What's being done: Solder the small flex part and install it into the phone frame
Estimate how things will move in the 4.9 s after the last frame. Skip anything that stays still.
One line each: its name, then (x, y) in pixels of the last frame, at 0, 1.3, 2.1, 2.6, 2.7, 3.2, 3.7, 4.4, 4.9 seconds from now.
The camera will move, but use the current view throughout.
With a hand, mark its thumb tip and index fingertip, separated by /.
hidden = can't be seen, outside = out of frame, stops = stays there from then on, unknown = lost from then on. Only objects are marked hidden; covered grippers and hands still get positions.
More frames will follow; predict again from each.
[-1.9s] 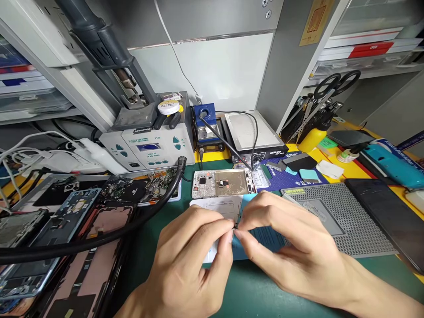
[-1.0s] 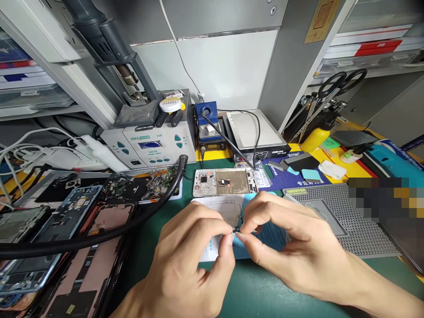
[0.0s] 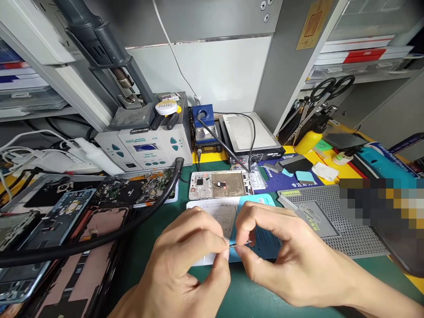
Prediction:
small black flex cable: (235, 245) (228, 222) (227, 207) (228, 207) (225, 208) (226, 218) (230, 223) (228, 221) (225, 222)
left hand: (217, 247)/(226, 269) (219, 238)/(215, 245) (217, 237)/(212, 252) (215, 238)/(217, 239) (213, 237)/(215, 240) (221, 271)/(196, 309) (234, 289)/(240, 296) (245, 294)/outside (218, 283)/outside
right hand: (251, 253)/(247, 257) (218, 262)/(223, 257) (273, 245)/(273, 249) (356, 298)/(336, 291) (357, 302)/(337, 299) (348, 290)/(331, 293) (360, 302)/(340, 312) (355, 298)/(339, 311) (239, 252)/(223, 244)

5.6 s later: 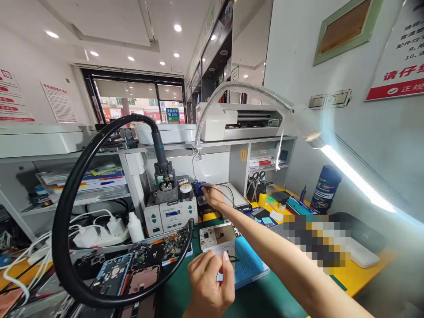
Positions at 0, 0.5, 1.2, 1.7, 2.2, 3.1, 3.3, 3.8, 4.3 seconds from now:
gray soldering iron: (209, 188) (246, 180) (252, 214) (256, 216) (254, 217) stops
left hand: (222, 254)/(223, 281) (215, 247)/(211, 274) (221, 257)/(227, 263) (231, 270)/(233, 259) (237, 278)/(233, 261) stops
right hand: (200, 185)/(201, 184) (243, 176)/(240, 178) (244, 220)/(244, 225) (245, 227)/(247, 231) (245, 228)/(246, 233) stops

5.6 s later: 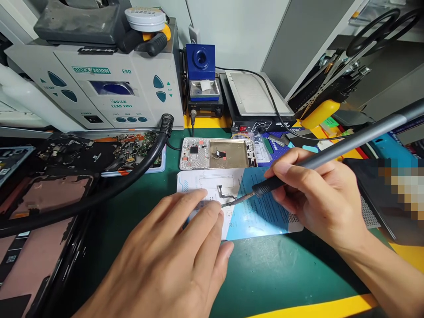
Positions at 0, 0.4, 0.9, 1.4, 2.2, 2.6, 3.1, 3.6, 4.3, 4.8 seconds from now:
right hand: (274, 164)/(274, 182) (271, 164)/(272, 184) (271, 166)/(272, 186) (268, 168)/(267, 187) (266, 168)/(265, 188) (267, 168)/(266, 190) (266, 168)/(265, 189) (274, 165)/(278, 182) (270, 165)/(274, 183) (272, 165)/(278, 187)

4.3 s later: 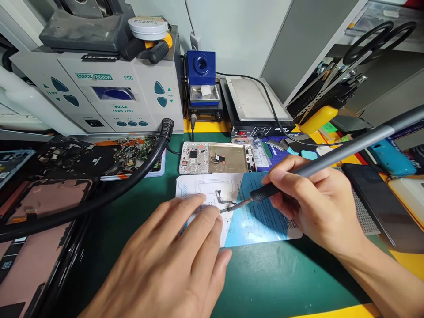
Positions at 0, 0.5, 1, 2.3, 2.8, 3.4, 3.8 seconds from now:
small black flex cable: (225, 203) (226, 202) (227, 203) (228, 204) (236, 215) (235, 224) (237, 217)
gray soldering iron: (317, 164) (319, 163) (326, 159) (334, 154) (361, 147) (363, 146) (366, 146)
left hand: (220, 241)/(225, 223) (217, 241)/(223, 220) (218, 244)/(225, 221) (216, 231)/(226, 222) (219, 222)/(224, 236) (218, 230)/(228, 237) (219, 218)/(224, 231)
right hand: (269, 171)/(273, 189) (271, 171)/(277, 194) (277, 168)/(281, 183) (288, 161)/(290, 175) (300, 156)/(301, 169) (302, 159)/(305, 169) (301, 159)/(304, 169)

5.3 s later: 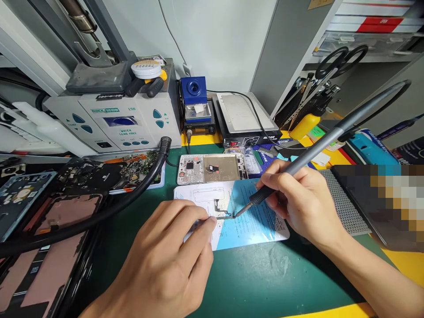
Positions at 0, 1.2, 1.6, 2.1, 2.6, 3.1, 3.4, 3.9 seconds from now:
small black flex cable: (223, 212) (222, 213) (222, 212) (225, 225) (224, 228) (226, 216) stops
gray soldering iron: (306, 158) (304, 163) (302, 162) (310, 159) (311, 160) (312, 160) (304, 169) (299, 170)
left hand: (206, 232)/(218, 228) (205, 230)/(219, 228) (207, 224)/(219, 221) (209, 229)/(220, 235) (208, 228)/(215, 235) (208, 225)/(219, 229) (202, 233)/(215, 233) (204, 234)/(213, 241)
right hand: (263, 175)/(268, 189) (259, 181)/(264, 198) (258, 176)/(263, 192) (268, 172)/(270, 183) (269, 171)/(272, 181) (271, 172)/(272, 182) (255, 181)/(260, 198) (251, 184)/(252, 203)

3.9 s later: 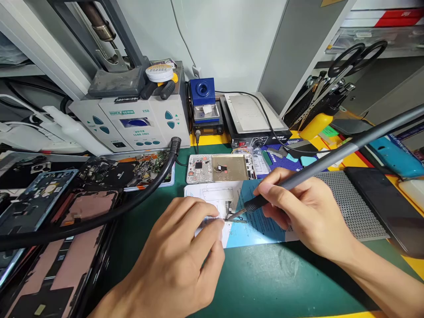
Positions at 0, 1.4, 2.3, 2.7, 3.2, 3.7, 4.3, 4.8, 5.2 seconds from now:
gray soldering iron: (311, 170) (327, 158) (366, 172) outside outside outside (409, 60) (234, 40) (222, 68)
left hand: (215, 232)/(223, 239) (197, 217)/(212, 217) (200, 219)/(208, 204) (227, 253)/(220, 194) (224, 273)/(226, 209) (223, 271)/(224, 205) (229, 275)/(226, 209) (226, 273)/(228, 212) (229, 271)/(229, 216)
right hand: (261, 184)/(263, 202) (286, 163)/(289, 172) (337, 166)/(319, 168) (367, 177)/(352, 182) outside/(395, 123) outside/(409, 78) outside/(394, 51) (213, 49)/(220, 50) unknown

